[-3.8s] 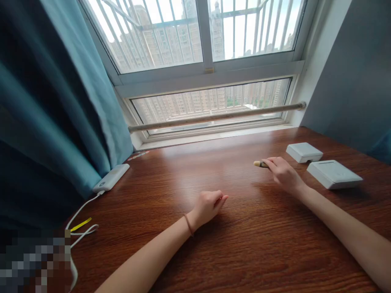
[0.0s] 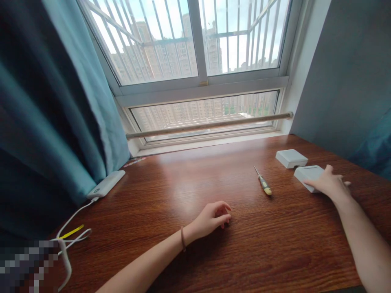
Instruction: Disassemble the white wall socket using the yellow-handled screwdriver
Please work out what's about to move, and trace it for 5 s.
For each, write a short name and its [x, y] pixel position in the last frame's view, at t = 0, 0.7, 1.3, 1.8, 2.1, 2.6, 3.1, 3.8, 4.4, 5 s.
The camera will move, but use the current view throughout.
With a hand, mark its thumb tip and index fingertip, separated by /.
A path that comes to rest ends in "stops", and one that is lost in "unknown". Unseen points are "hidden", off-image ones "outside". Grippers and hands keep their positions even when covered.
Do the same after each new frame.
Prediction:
yellow-handled screwdriver: [264, 184] [264, 184] [264, 184] [264, 184] [264, 184] [264, 184] [264, 184] [258, 176] [253, 170] [247, 143]
white wall socket: hidden [223, 179] [215, 188] [217, 190] [218, 190] [217, 190] [216, 192] [219, 191] [221, 193] [228, 192]
white socket cover frame: hidden [223, 178] [213, 185] [214, 187] [214, 187] [213, 186] [208, 183] [232, 172] [228, 172] [228, 172]
left hand: [232, 218]/[232, 215] [227, 193]/[213, 174] [214, 204]/[210, 181] [216, 207]/[209, 181] [216, 202]/[209, 180] [215, 200]/[208, 181] [212, 197]/[201, 175] [216, 201]/[212, 182] [217, 206]/[213, 182] [225, 207]/[219, 182]

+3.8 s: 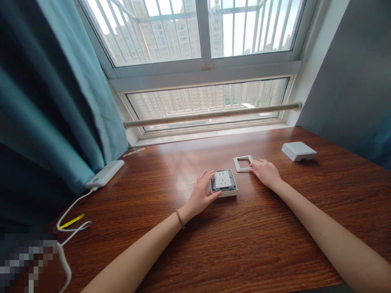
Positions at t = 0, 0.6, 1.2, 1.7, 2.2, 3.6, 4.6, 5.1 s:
yellow-handled screwdriver: [264, 168] [260, 162] [262, 132] [238, 151] [234, 155] [231, 155] stops
white wall socket: [224, 183] [227, 186] [234, 185] stops
left hand: [220, 193]/[216, 174] [222, 198]/[217, 174] [230, 200]/[224, 174] [227, 191]/[225, 175] [226, 191]/[226, 174] [226, 191]/[226, 175] [229, 196]/[226, 176] [229, 196]/[226, 176]
right hand: [251, 169]/[251, 168] [259, 171]/[262, 164] [258, 137]/[252, 128] [231, 155]/[237, 156] [229, 159]/[234, 161] [227, 162]/[232, 157] [232, 159]/[224, 145] [234, 155]/[227, 141]

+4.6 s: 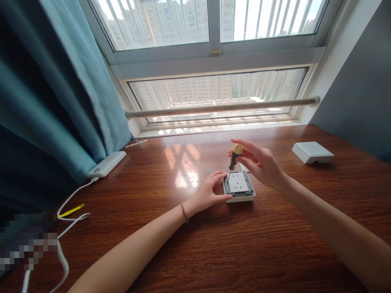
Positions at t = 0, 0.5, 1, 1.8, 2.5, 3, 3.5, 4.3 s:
right hand: [239, 159]/[231, 142] [241, 155]/[235, 138] [241, 154]/[235, 138] [239, 154]/[239, 141] [243, 151]/[240, 135] [243, 151]/[240, 137] [243, 151]/[241, 134] [239, 153]/[242, 140]

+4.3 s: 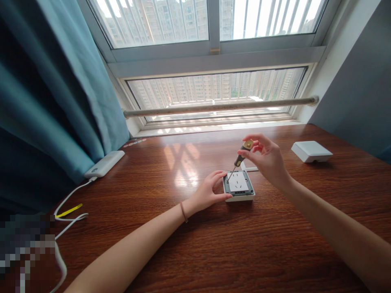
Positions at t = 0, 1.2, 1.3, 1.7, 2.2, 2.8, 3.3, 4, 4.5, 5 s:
yellow-handled screwdriver: [241, 157] [238, 155] [239, 154] [239, 156] [240, 157] [239, 156] [238, 155] [242, 170] [238, 174] [235, 176]
right hand: [239, 152]/[242, 139] [244, 148]/[244, 134] [245, 148]/[242, 134] [241, 150]/[243, 133] [236, 154]/[243, 141] [237, 153]/[243, 139] [238, 154]/[243, 138] [234, 180]/[231, 178] [232, 182]/[227, 183] [228, 180]/[227, 182]

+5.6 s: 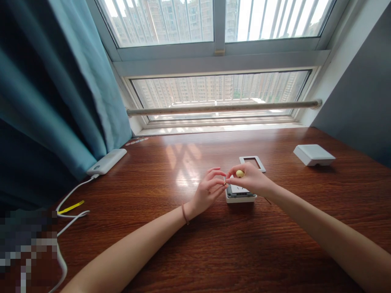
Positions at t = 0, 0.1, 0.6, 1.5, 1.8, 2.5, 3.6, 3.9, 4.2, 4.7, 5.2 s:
yellow-handled screwdriver: [241, 173] [240, 173] [242, 172] [274, 159] [292, 159] [272, 159] [263, 163] [258, 161] stops
small metal screw: [225, 180] [225, 180] [227, 177] [267, 166] stops
left hand: [226, 188]/[229, 185] [226, 188]/[229, 188] [226, 189]/[231, 182] [232, 199]/[229, 175] [229, 197]/[228, 174] [243, 198]/[245, 173] stops
right hand: [225, 180]/[227, 183] [225, 180]/[226, 182] [229, 175]/[229, 176] [268, 161]/[271, 162] [285, 133]/[279, 145] [278, 135]/[272, 154] [261, 154]/[258, 145] [261, 156]/[259, 140] [265, 150]/[257, 139] [262, 151]/[260, 140] [261, 151]/[262, 141]

